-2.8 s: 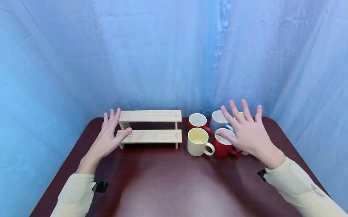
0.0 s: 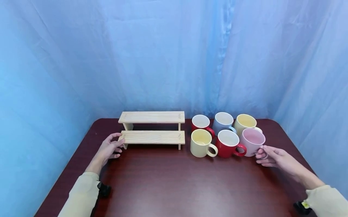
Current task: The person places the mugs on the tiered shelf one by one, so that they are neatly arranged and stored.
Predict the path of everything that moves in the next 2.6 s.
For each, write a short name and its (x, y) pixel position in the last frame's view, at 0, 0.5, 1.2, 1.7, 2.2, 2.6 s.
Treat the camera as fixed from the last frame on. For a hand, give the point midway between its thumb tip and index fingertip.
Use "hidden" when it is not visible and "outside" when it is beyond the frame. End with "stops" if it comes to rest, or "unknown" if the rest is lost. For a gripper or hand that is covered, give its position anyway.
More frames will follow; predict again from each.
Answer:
pink mug: (252, 142) (252, 142) (252, 142) (260, 134) (245, 119) (215, 115)
right hand: (260, 151) (260, 151) (260, 153) (272, 146) (258, 131) (229, 126)

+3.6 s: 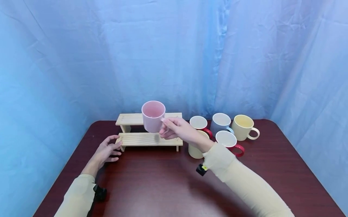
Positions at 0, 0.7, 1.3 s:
pink mug: (153, 116) (132, 111) (123, 111)
right hand: (166, 126) (141, 115) (132, 115)

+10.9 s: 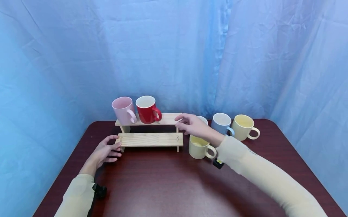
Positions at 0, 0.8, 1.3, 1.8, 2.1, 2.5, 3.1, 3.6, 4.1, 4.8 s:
pale yellow mug: (198, 146) (198, 146) (198, 146) (198, 145) (198, 145) (198, 145) (199, 145) (201, 131) (190, 112) (172, 106)
right hand: (178, 123) (221, 143) (215, 151) (210, 153) (210, 154) (210, 154) (210, 152) (214, 140) (203, 122) (185, 113)

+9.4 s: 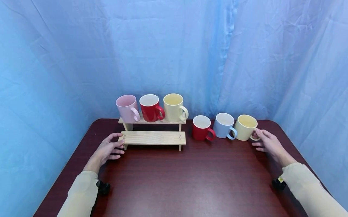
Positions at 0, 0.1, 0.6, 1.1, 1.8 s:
pale yellow mug: (246, 127) (246, 127) (246, 129) (246, 128) (251, 105)
right hand: (256, 132) (256, 133) (254, 136) (253, 137) (259, 121)

